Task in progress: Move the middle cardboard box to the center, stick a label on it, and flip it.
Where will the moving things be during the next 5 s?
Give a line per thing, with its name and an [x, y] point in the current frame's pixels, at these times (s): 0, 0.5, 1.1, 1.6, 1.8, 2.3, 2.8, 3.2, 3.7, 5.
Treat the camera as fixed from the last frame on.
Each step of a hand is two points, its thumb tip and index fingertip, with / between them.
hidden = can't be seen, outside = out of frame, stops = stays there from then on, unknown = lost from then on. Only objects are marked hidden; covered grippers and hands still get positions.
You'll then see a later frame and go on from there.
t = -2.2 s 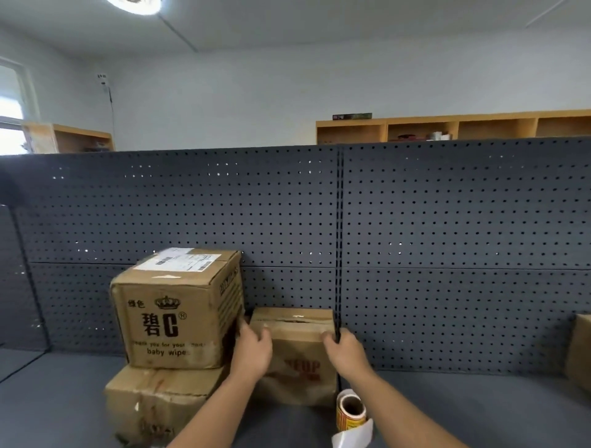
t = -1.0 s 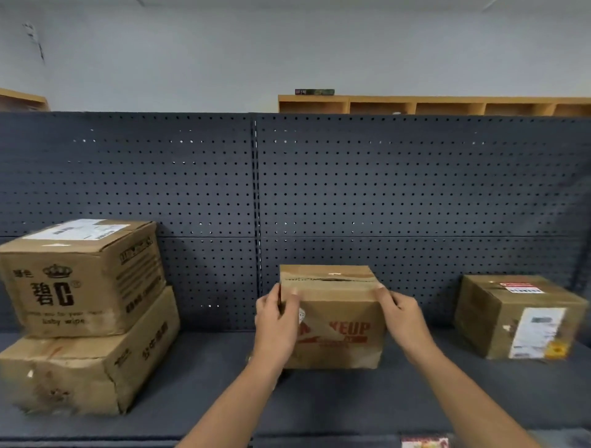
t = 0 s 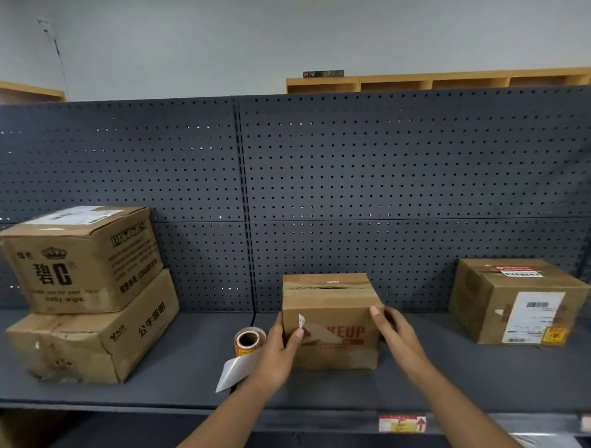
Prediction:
left hand: [302, 328]/[297, 311] [298, 338]/[294, 316] [296, 309]/[298, 297] [291, 300]/[291, 306] [265, 319]/[271, 316] [249, 375]/[246, 359] [242, 370]/[248, 362] [255, 364]/[259, 360] [256, 362]/[261, 359] [273, 340]/[278, 336]
right hand: [374, 309]/[374, 306] [367, 343]/[367, 329] [373, 306]/[369, 313] [362, 312]/[364, 318] [358, 317]/[365, 307] [276, 357]/[266, 342] [267, 364]/[264, 355] [258, 362]/[253, 361] [263, 358]/[259, 364] [293, 336]/[294, 344]

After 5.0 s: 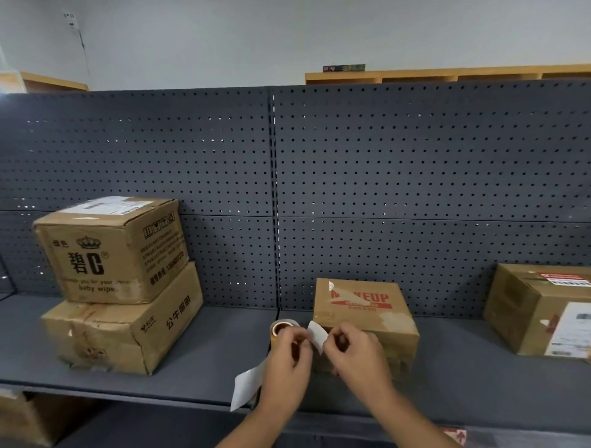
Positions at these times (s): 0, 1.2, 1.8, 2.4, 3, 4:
yellow and red fragile sticker: [317, 335] [363, 327] [394, 311] [397, 319] [396, 322] [393, 323]
left hand: [305, 341]/[311, 337] [353, 322]/[355, 326] [382, 303]/[381, 307] [388, 309]/[384, 313] [387, 313]/[383, 310] [385, 303]/[372, 288]
right hand: [328, 338]/[328, 346] [372, 329]/[373, 326] [400, 312]/[409, 302] [402, 323]/[407, 313] [398, 322]/[403, 313] [394, 303]/[400, 325]

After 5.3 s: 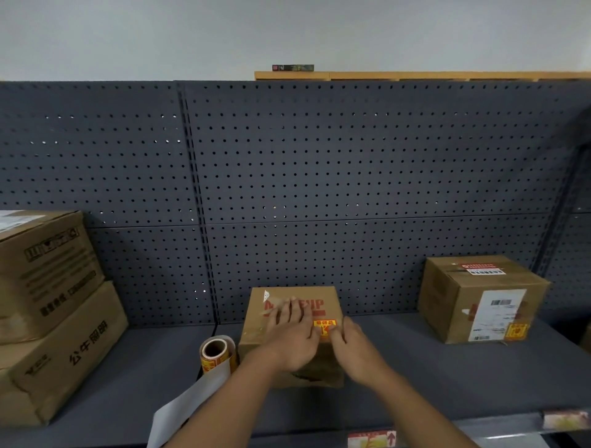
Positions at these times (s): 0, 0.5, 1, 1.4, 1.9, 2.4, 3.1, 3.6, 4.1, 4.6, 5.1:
cardboard box with red MAKEUP print: [293, 336] [293, 336] [293, 336] [294, 337] [301, 318] [299, 335] [302, 336] [308, 336] [311, 329] [309, 329] [301, 332]
yellow and red fragile sticker: [325, 329] [325, 329] [325, 329] [325, 327] [333, 335] [328, 380] [316, 395] hidden hidden hidden hidden
left hand: [319, 323]/[306, 299] [318, 326]/[308, 301] [267, 291]/[265, 278] [264, 311]/[256, 315] [271, 320]/[259, 300] [271, 357]/[254, 325] [341, 334]/[283, 299] [277, 325]/[272, 300] [314, 336]/[270, 317] [263, 315]/[253, 297] [259, 323]/[260, 310]
right hand: [332, 322]/[328, 327] [334, 323]/[324, 321] [350, 294]/[347, 320] [332, 312]/[327, 329] [340, 318]/[334, 307] [337, 360]/[346, 339] [340, 300]/[346, 291] [318, 338]/[331, 347] [357, 281]/[359, 273] [348, 316]/[358, 324] [343, 332]/[347, 321]

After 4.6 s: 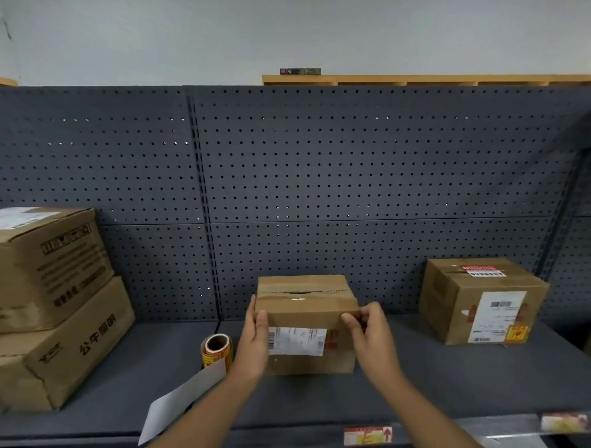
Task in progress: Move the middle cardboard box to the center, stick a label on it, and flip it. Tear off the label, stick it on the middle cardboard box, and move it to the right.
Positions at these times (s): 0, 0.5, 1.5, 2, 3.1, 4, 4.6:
cardboard box with red MAKEUP print: [307, 325] [301, 328] [303, 309] [298, 336] stops
left hand: [264, 311]/[255, 294] [260, 319]/[262, 307] [262, 301]/[265, 292] [258, 316]/[260, 315] [231, 361]/[215, 344] [209, 370]/[217, 377] [204, 378]/[212, 373]
right hand: [347, 314]/[356, 322] [341, 329]/[345, 319] [346, 303]/[358, 336] [337, 319]/[342, 343] [303, 325]/[296, 320] [225, 371]/[216, 372] [207, 372]/[203, 372]

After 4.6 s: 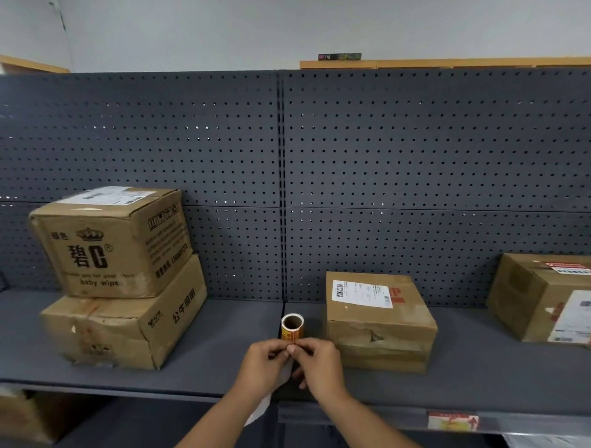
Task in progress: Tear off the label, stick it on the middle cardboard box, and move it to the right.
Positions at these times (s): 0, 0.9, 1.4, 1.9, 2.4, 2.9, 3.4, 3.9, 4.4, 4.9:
yellow and red fragile sticker: hidden [299, 347] [310, 346] [323, 333] [320, 338] [340, 342] [377, 335] [421, 303] [417, 310] [416, 312]
left hand: [288, 352]/[298, 349] [280, 348]/[295, 342] [281, 337]/[289, 331] [308, 332]/[313, 336] [308, 338]/[315, 335] [330, 338]/[333, 335] [368, 328]/[358, 314] [410, 298]/[394, 286] [409, 307]/[397, 301] [411, 311]/[405, 305]
right hand: [292, 347]/[288, 347] [311, 350]/[305, 360] [326, 352]/[321, 362] [331, 342]/[334, 351] [333, 352]/[329, 351] [349, 342]/[352, 348] [386, 336]/[391, 343] [429, 303]/[434, 311] [426, 312]/[431, 316] [425, 315]/[430, 318]

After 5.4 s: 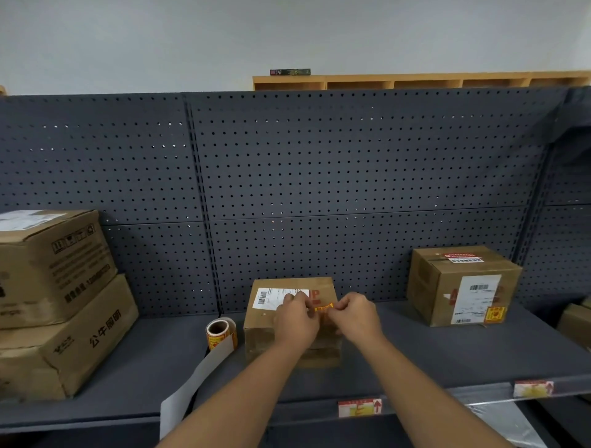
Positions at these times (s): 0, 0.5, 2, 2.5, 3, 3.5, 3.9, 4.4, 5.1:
cardboard box with red MAKEUP print: [293, 321] [293, 321] [293, 321] [293, 321] [293, 321] [293, 321] [293, 321] [294, 303] [292, 322]
yellow and red fragile sticker: [324, 309] [324, 313] [326, 313] [326, 313] [326, 313] [326, 313] [325, 313] [327, 314] [325, 356]
left hand: [316, 309]/[312, 306] [320, 301]/[308, 301] [310, 307]/[313, 301] [308, 310]/[312, 302] [317, 300]/[311, 301] [277, 290]/[279, 283] [266, 301]/[250, 312] [264, 303]/[262, 297] [266, 351]/[258, 321]
right hand: [330, 312]/[337, 313] [328, 305]/[341, 317] [337, 309]/[327, 321] [336, 308]/[326, 320] [335, 307]/[336, 327] [347, 297]/[343, 306] [328, 302]/[330, 316] [333, 306]/[327, 301] [330, 361]/[335, 350]

